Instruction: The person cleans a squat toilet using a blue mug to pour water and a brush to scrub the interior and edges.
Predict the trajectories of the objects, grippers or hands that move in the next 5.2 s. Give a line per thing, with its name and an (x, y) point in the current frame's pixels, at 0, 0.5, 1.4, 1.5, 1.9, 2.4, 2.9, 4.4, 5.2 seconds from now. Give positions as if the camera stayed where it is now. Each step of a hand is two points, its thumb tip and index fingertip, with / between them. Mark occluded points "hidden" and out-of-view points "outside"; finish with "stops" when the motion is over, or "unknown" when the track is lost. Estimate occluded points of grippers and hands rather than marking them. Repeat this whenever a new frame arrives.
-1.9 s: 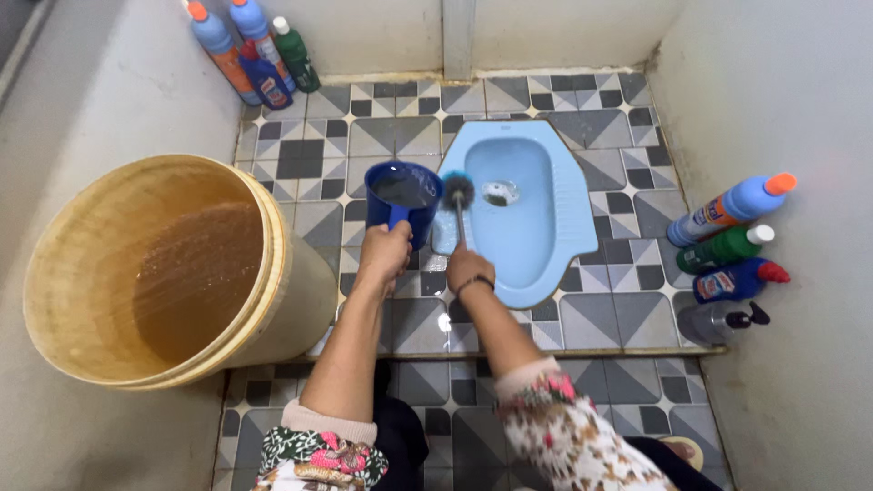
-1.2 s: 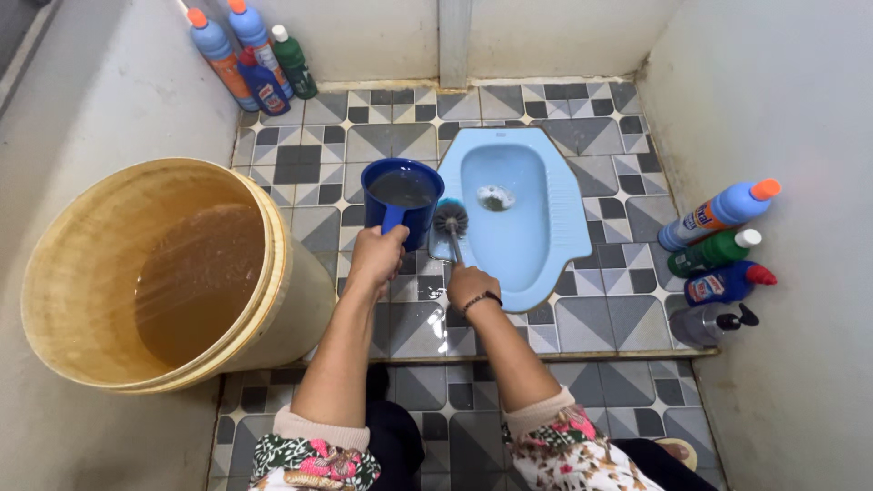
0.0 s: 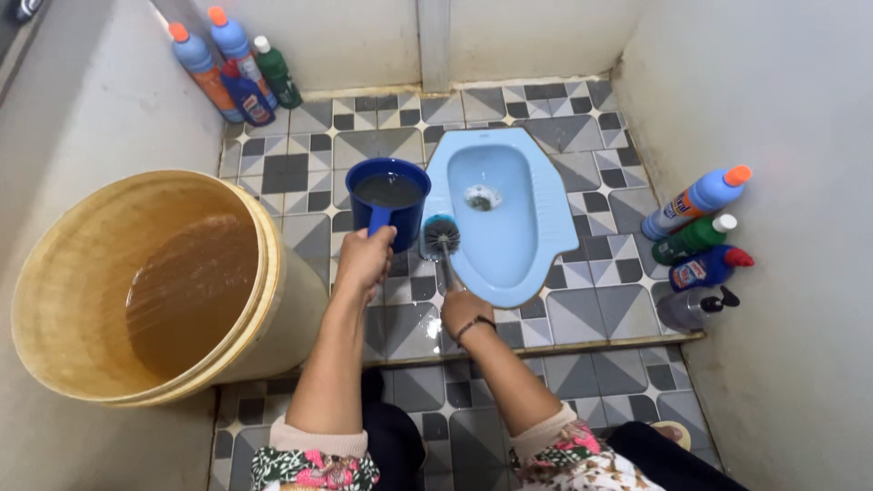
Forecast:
dark blue plastic mug: (387, 198) (419, 203) (440, 211) (439, 209) (465, 205) (535, 175) (534, 175) (544, 187) (511, 202)
toilet brush with grey and teal bristles: (443, 247) (477, 250) (507, 251) (505, 266) (530, 226) (589, 191) (583, 177) (583, 191) (578, 192)
left hand: (393, 229)/(389, 242) (420, 235)/(414, 246) (437, 246)/(430, 258) (436, 243)/(428, 256) (461, 243)/(452, 254) (534, 210)/(525, 222) (532, 206)/(528, 217) (542, 211)/(537, 224) (510, 234)/(508, 243)
right hand: (454, 290)/(450, 255) (493, 302)/(490, 288) (501, 288)/(502, 291) (499, 299)/(501, 301) (553, 252)/(549, 253) (617, 233)/(608, 232) (603, 221)/(597, 224) (598, 238)/(594, 240) (598, 234)/(592, 238)

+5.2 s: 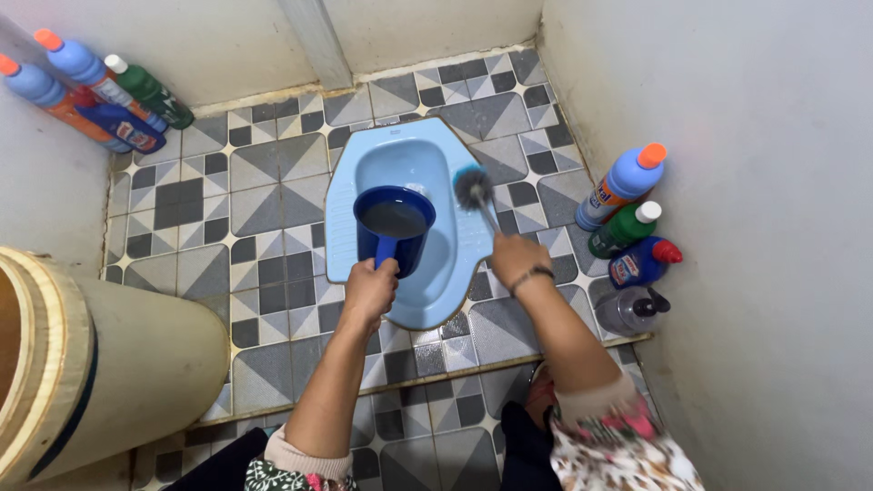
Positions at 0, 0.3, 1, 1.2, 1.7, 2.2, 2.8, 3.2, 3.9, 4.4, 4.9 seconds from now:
dark blue plastic mug: (393, 226) (385, 225) (386, 222) (386, 218) (431, 211) (469, 199) (478, 190) (489, 181) (421, 211) (407, 210) (418, 212)
toilet brush with grey and teal bristles: (479, 199) (484, 222) (481, 195) (483, 214) (531, 174) (570, 184) (567, 191) (554, 188) (503, 196) (496, 214) (479, 181)
left hand: (395, 264)/(396, 273) (388, 264)/(385, 274) (388, 263)/(384, 273) (390, 262)/(387, 273) (436, 255)/(430, 264) (467, 248)/(463, 256) (479, 238)/(472, 248) (488, 227)/(483, 238) (425, 256)/(421, 268) (416, 255)/(411, 264) (421, 259)/(419, 269)
right hand: (504, 245)/(503, 248) (510, 260)/(508, 261) (506, 238)/(504, 242) (514, 255)/(512, 258) (533, 231)/(536, 241) (549, 239)/(555, 238) (566, 254)/(568, 241) (545, 246)/(553, 241) (516, 269)/(520, 245) (519, 262)/(517, 258) (501, 242)/(497, 233)

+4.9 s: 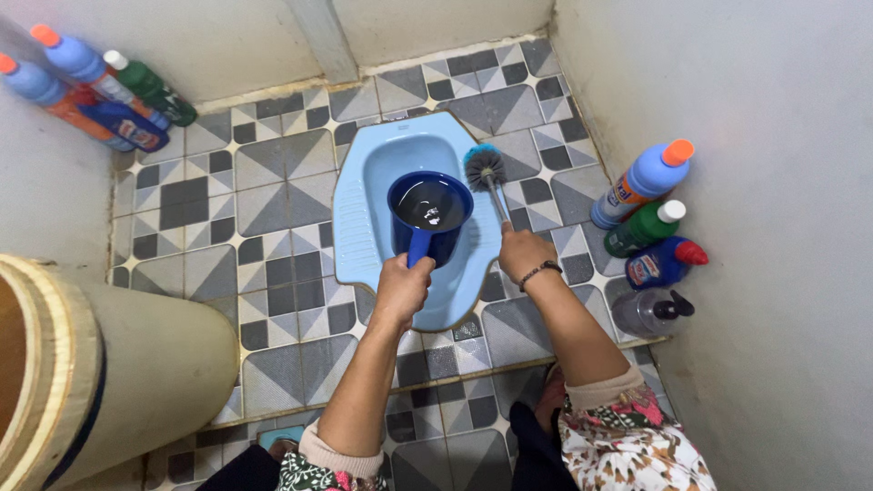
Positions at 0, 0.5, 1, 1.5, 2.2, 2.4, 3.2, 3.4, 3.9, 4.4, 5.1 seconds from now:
dark blue plastic mug: (428, 213) (424, 220) (430, 224) (424, 222) (433, 237) (436, 230) (406, 221) (387, 215) (312, 232) (278, 280) (273, 287)
toilet brush with grey and teal bristles: (490, 180) (502, 196) (499, 210) (499, 224) (499, 211) (498, 210) (493, 168) (477, 170) (379, 140) (347, 229) (361, 244)
left hand: (431, 261)/(429, 271) (423, 263)/(422, 275) (425, 268)/(425, 279) (422, 267)/(421, 277) (429, 269)/(429, 284) (439, 254)/(436, 273) (405, 255)/(407, 264) (388, 252)/(391, 260) (320, 274)/(324, 283) (282, 329)/(284, 339) (280, 336)/(287, 349)
right hand: (513, 242)/(508, 233) (530, 252)/(523, 246) (530, 258)/(523, 255) (528, 273)/(524, 271) (533, 267)/(525, 254) (538, 272)/(526, 256) (508, 229)/(508, 219) (491, 226)/(492, 218) (409, 188)/(405, 176) (378, 286)/(376, 271) (374, 292)/(383, 287)

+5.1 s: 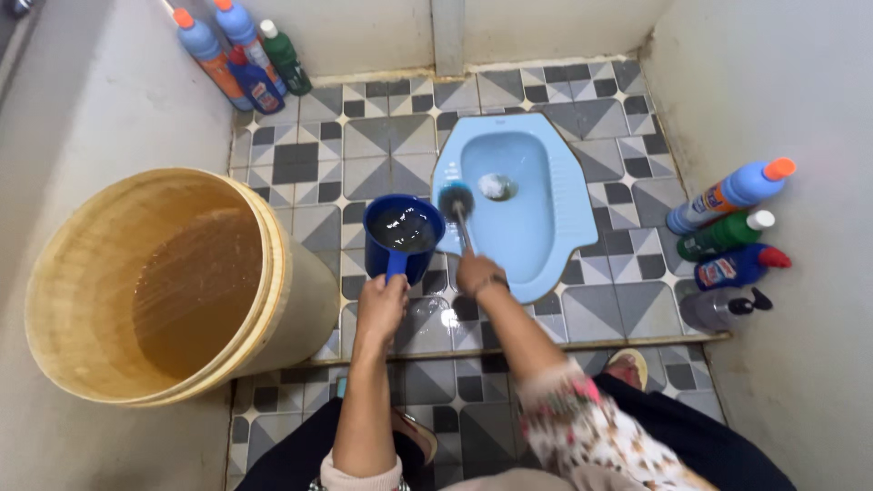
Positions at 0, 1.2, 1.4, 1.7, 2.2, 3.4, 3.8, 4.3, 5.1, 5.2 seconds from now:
toilet brush with grey and teal bristles: (460, 214) (453, 232) (454, 196) (454, 222) (459, 207) (462, 242) (461, 237) (460, 242) (452, 186) (451, 190)
right hand: (468, 258)/(471, 257) (465, 286)/(467, 269) (466, 240)/(469, 235) (467, 274)/(467, 257) (483, 258)/(478, 242) (487, 308)/(480, 280) (481, 293)/(476, 266) (485, 297)/(479, 274) (471, 233)/(465, 213) (476, 241)/(467, 219)

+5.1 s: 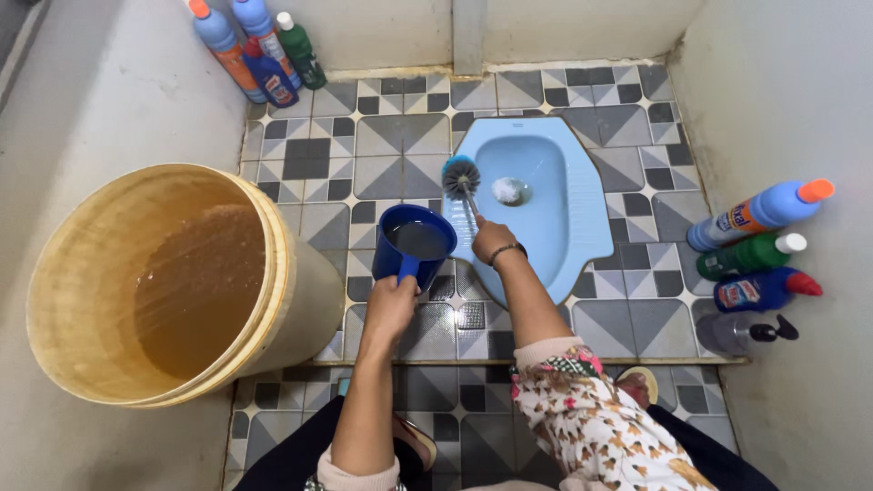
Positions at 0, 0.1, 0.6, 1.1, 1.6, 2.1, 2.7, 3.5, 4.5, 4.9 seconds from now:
dark blue plastic mug: (413, 243) (412, 241) (415, 228) (403, 230) (400, 226) (401, 230) (393, 220) stops
toilet brush with grey and teal bristles: (465, 188) (464, 193) (473, 223) (465, 232) (468, 221) (463, 210) (467, 239) (468, 213) (463, 217) (470, 199)
left hand: (410, 278)/(417, 295) (413, 273)/(413, 288) (412, 252)/(416, 266) (403, 263)/(407, 274) (399, 264)/(404, 274) (400, 268)/(404, 278) (394, 266)/(400, 275) stops
right hand: (483, 238)/(477, 217) (488, 246)/(479, 223) (489, 283)/(486, 261) (478, 285)/(476, 265) (483, 283)/(482, 258) (474, 258)/(480, 250) (494, 308)/(485, 277) (481, 270)/(484, 247) (483, 273)/(479, 254) (490, 254)/(484, 233)

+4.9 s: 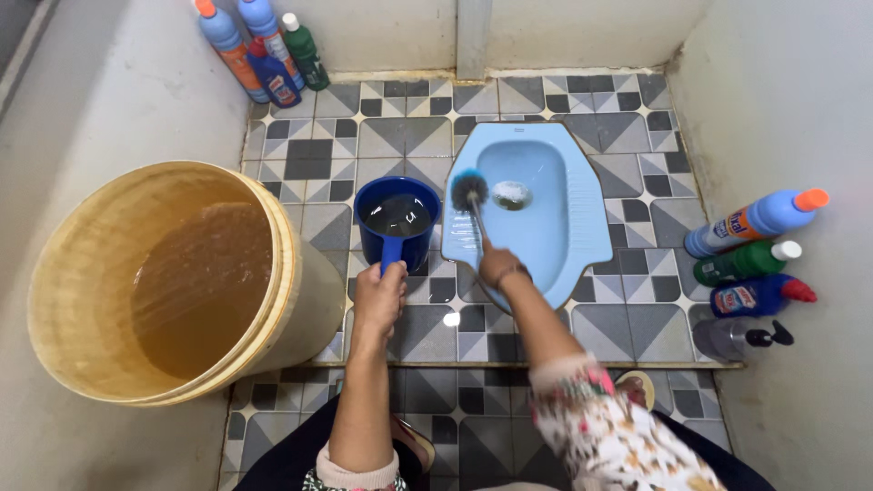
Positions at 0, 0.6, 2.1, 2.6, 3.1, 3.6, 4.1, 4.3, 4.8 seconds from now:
dark blue plastic mug: (397, 217) (401, 220) (415, 221) (460, 180) (539, 195) (563, 199) (578, 178) stops
toilet brush with grey and teal bristles: (473, 203) (471, 229) (464, 169) (513, 133) (619, 203) (616, 195) (617, 185) stops
left hand: (402, 263)/(405, 277) (405, 265)/(407, 280) (419, 261)/(420, 276) (463, 222)/(464, 235) (536, 231)/(535, 243) (554, 233)/(547, 251) (577, 192)/(567, 212) (581, 186)/(570, 207) (577, 197)/(564, 218)
right hand: (491, 259)/(486, 237) (497, 292)/(488, 265) (480, 214)/(480, 207) (526, 186)/(527, 169) (650, 238)/(640, 228) (634, 247)/(626, 230) (632, 247)/(623, 226) (632, 247)/(624, 226) (624, 247)/(620, 227)

